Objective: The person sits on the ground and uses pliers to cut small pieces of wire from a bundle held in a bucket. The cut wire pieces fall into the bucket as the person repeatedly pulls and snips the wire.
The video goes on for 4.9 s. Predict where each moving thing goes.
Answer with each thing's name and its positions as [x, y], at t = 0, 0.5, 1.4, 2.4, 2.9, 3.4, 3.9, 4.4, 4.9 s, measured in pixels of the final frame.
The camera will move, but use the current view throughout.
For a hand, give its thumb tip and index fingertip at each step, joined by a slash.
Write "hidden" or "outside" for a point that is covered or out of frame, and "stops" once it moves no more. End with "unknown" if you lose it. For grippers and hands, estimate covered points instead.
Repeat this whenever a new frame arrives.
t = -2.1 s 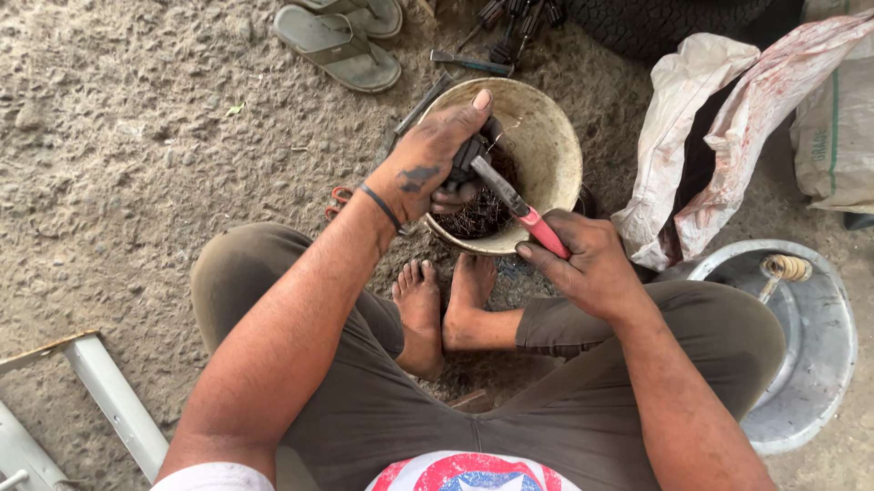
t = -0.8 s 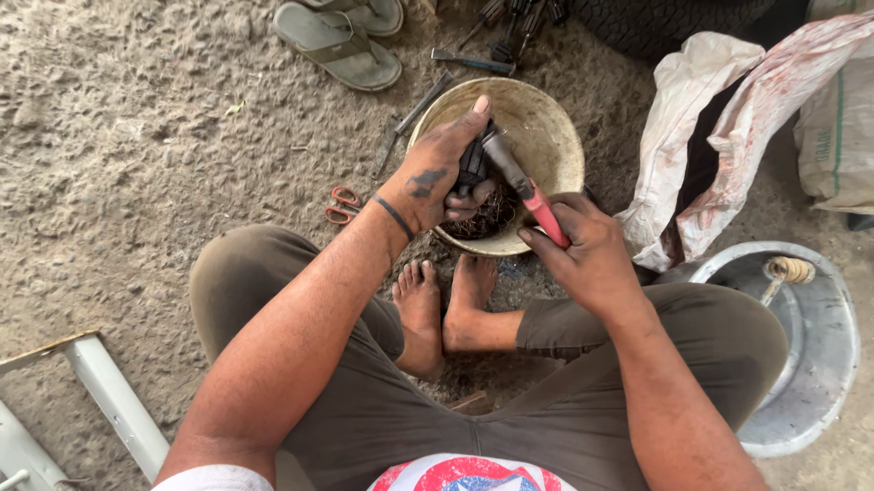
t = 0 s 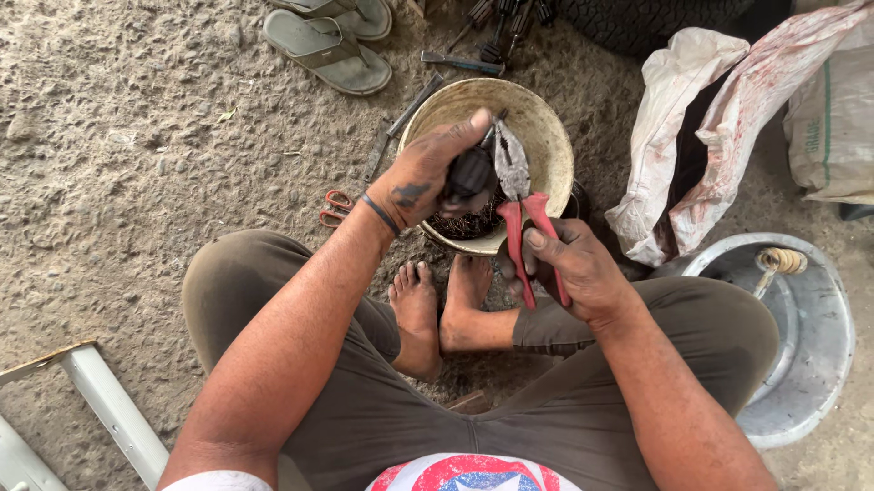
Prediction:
red-handled pliers: [520, 203] [546, 187] [514, 200] [531, 178] [528, 169] [508, 200] [514, 171] [511, 176] [535, 187]
black motor armature with copper wire: [471, 168] [480, 140] [453, 126] [467, 121] [479, 121] [471, 119] [471, 109] [471, 115] [458, 105]
left hand: [481, 122]/[509, 156] [511, 163]/[482, 111] [458, 96]/[466, 100] [498, 136]/[478, 85] [505, 141]/[495, 92] [445, 86]/[489, 81] [470, 106]/[479, 70] [474, 109]/[476, 78] [408, 75]/[463, 80]
right hand: [533, 234]/[519, 250] [543, 219]/[534, 231] [510, 241]/[507, 249] [519, 218]/[526, 211] [519, 212]/[533, 207] [543, 225]/[528, 263] [504, 216]/[510, 195] [496, 220]/[501, 228] [562, 218]/[540, 252]

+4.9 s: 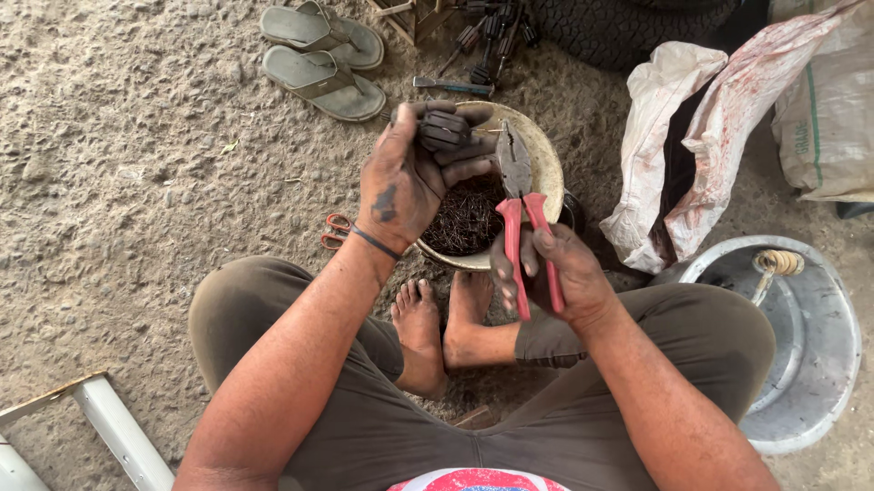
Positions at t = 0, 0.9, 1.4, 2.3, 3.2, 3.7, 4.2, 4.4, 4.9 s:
red-handled pliers: [520, 205] [534, 175] [548, 173] [514, 208] [530, 190] [547, 184] [493, 216] [486, 223] [543, 184]
black motor armature with copper wire: [444, 131] [465, 156] [459, 141] [468, 138] [459, 156] [459, 153] [403, 122] [361, 115] [390, 129]
left hand: [395, 105]/[447, 108] [471, 151]/[480, 127] [480, 156]/[479, 122] [487, 161]/[484, 113] [477, 174]/[443, 148] [467, 153]/[464, 136] [394, 98]/[400, 106] [331, 81]/[363, 97] [375, 89]/[397, 101]
right hand: [547, 233]/[530, 266] [516, 219]/[526, 226] [527, 215]/[535, 219] [516, 243]/[509, 262] [511, 237]/[529, 241] [524, 230]/[538, 240] [491, 260]/[509, 258] [488, 270]/[499, 259] [529, 228]/[540, 222]

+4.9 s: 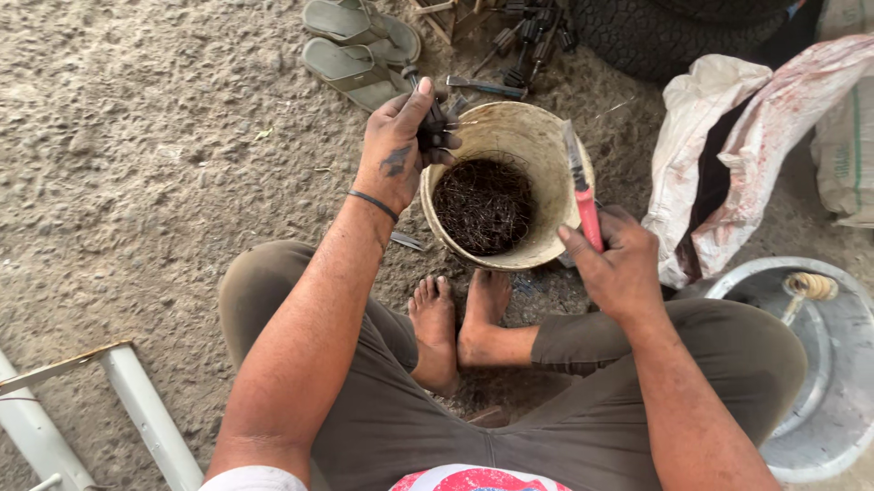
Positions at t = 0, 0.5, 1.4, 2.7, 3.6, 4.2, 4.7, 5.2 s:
red-handled pliers: [582, 188] [618, 169] [664, 153] [538, 197] [542, 206] [571, 194] [569, 201] [570, 205]
black motor armature with copper wire: [432, 124] [462, 146] [501, 194] [494, 141] [448, 130] [465, 130] [457, 126] [482, 142]
left hand: [421, 83]/[440, 97] [460, 106]/[488, 132] [522, 210]/[510, 187] [501, 148]/[505, 124] [457, 104]/[456, 118] [456, 117]/[475, 106] [462, 93]/[470, 108] [484, 107]/[483, 124]
right hand: [564, 232]/[575, 227] [595, 219]/[612, 219] [630, 193]/[647, 223] [530, 238]/[538, 243] [534, 249]/[552, 256] [559, 234]/[577, 230] [550, 241]/[567, 230] [548, 248]/[566, 235]

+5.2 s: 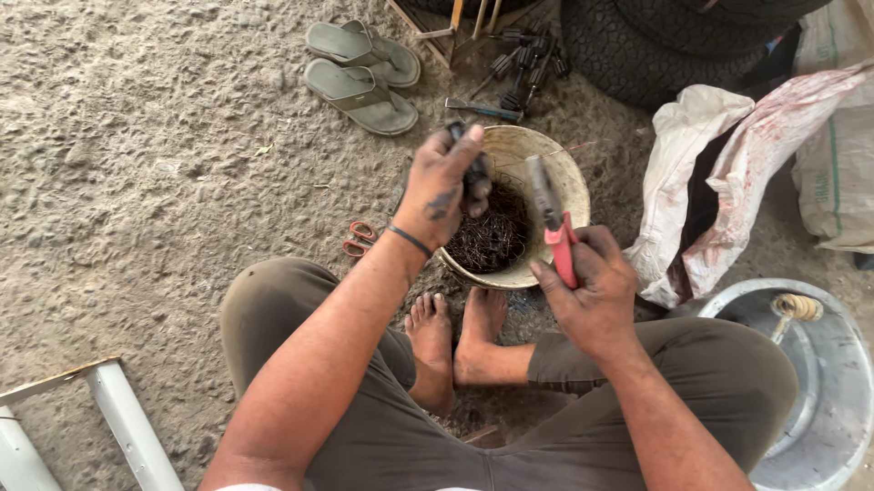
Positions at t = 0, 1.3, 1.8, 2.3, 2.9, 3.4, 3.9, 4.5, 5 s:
red-handled pliers: [554, 224] [548, 235] [537, 231] [532, 258] [581, 220] [566, 221] [586, 211] [578, 208] [551, 209]
black motor armature with copper wire: [470, 164] [490, 195] [480, 191] [487, 207] [522, 224] [499, 188] [496, 172] [496, 184] [486, 161]
left hand: [471, 131]/[471, 146] [484, 153]/[499, 179] [475, 152]/[493, 179] [504, 157]/[508, 207] [549, 197]/[553, 215] [524, 202]/[523, 181] [526, 186]/[512, 144] [514, 184]/[518, 174] [499, 181]/[501, 132]
right hand: [534, 266]/[552, 252] [549, 280]/[560, 257] [535, 265]/[550, 235] [545, 284]/[533, 297] [583, 245]/[563, 248] [559, 256]/[557, 254] [572, 245]/[573, 248] [570, 240]/[568, 228] [548, 251]/[557, 231]

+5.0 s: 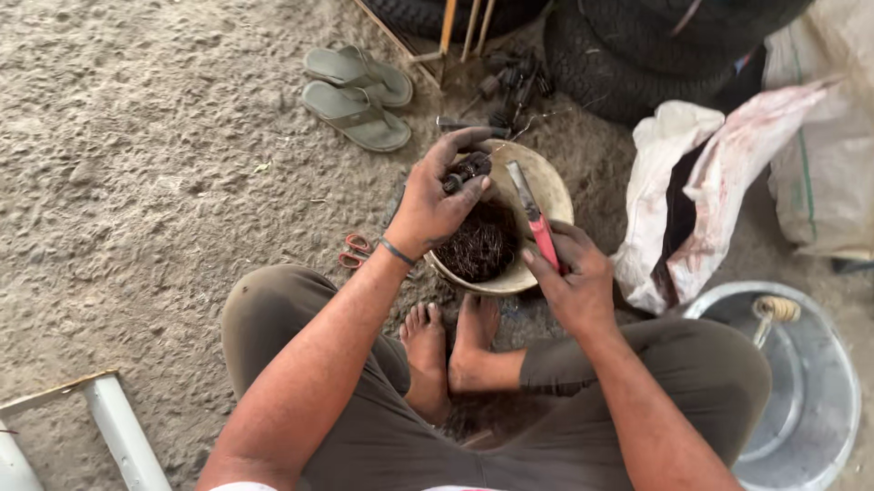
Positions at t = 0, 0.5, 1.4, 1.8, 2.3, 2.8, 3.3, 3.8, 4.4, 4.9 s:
red-handled pliers: [533, 214] [523, 211] [522, 232] [518, 231] [517, 233] [556, 224] [548, 257] [559, 239] [550, 225] [546, 236]
black motor armature with copper wire: [468, 168] [479, 181] [482, 183] [480, 177] [472, 175] [467, 163] [493, 172] [453, 156] [505, 211] [469, 172]
left hand: [481, 186]/[482, 140] [498, 198]/[495, 148] [493, 167]/[498, 154] [489, 157]/[486, 155] [492, 140]/[496, 149] [478, 133]/[479, 144] [504, 196]/[522, 171] [458, 132]/[460, 115] [507, 232]/[503, 219] [484, 175]/[471, 171]
right hand: [531, 255]/[540, 236] [526, 254]/[537, 235] [527, 253]/[518, 258] [525, 252]/[511, 259] [509, 257]/[504, 266] [554, 241]/[549, 265] [552, 278]/[520, 256] [566, 259]/[558, 289] [557, 247]/[555, 264] [559, 267]/[551, 269]

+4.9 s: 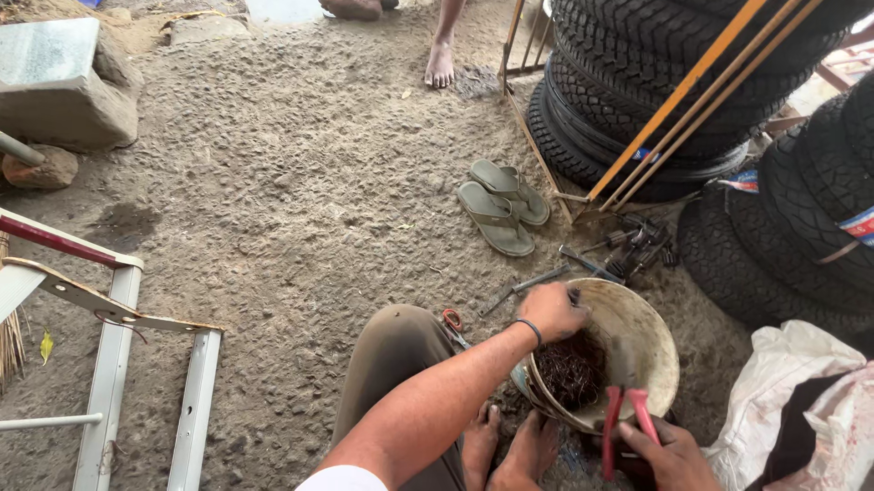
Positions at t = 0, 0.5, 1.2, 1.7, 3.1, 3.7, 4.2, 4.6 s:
red-handled pliers: [625, 391] [546, 441] [616, 389] [642, 360] [607, 361] [621, 353] [603, 360] [609, 357]
black motor armature with copper wire: [575, 303] [581, 327] [577, 280] [600, 301] [574, 282] [610, 302] [599, 301] [588, 291]
left hand: [588, 310]/[577, 303] [579, 342]/[577, 320] [574, 263]/[583, 262] [608, 314]/[608, 289] [556, 251]/[574, 264] [623, 305]/[618, 281] [569, 267]/[598, 286] [564, 253]/[592, 275]
right hand: [631, 427]/[620, 427] [564, 481]/[573, 471] [614, 427]/[621, 436] [625, 388]/[638, 379] [590, 389]/[592, 370] [605, 377]/[626, 370] [585, 382]/[593, 381] [591, 382]/[596, 374]

